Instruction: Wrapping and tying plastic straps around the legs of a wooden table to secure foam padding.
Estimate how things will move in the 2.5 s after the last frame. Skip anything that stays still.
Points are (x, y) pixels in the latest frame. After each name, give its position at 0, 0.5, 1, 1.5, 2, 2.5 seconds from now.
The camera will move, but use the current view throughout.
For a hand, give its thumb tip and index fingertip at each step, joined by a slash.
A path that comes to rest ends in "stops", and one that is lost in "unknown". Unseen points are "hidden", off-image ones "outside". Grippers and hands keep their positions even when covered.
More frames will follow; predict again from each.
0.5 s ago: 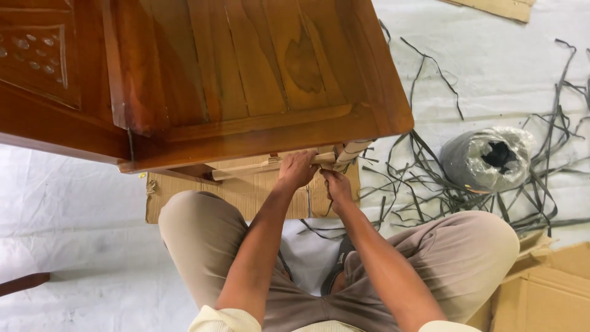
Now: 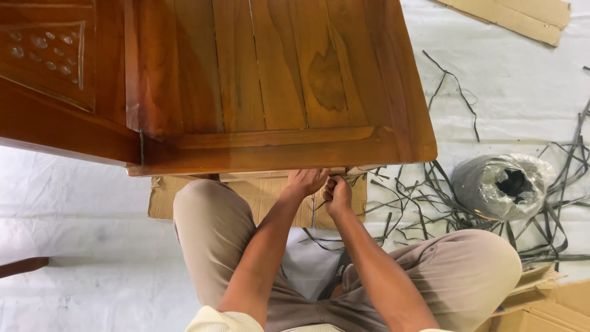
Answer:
left hand: (328, 167)/(322, 166) (333, 154)/(322, 151) (325, 159)/(325, 153) (332, 169)/(328, 159) stops
right hand: (334, 176)/(335, 180) (330, 174)/(332, 179) (328, 178)/(320, 177) (331, 186)/(326, 183) (329, 190)/(324, 189) (334, 171)/(330, 174)

